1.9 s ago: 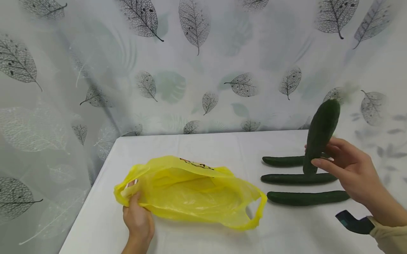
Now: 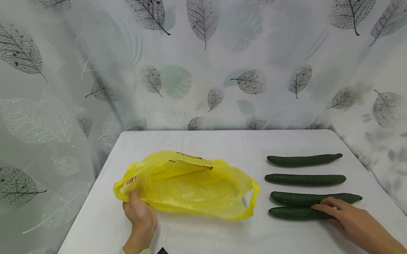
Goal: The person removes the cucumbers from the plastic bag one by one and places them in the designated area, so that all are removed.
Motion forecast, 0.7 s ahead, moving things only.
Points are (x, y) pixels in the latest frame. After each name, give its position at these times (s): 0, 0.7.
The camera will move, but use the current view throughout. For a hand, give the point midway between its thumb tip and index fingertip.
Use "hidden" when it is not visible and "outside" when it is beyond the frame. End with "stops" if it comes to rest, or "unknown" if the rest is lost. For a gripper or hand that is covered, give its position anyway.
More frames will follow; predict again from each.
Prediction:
left hand: (136, 181) (120, 178)

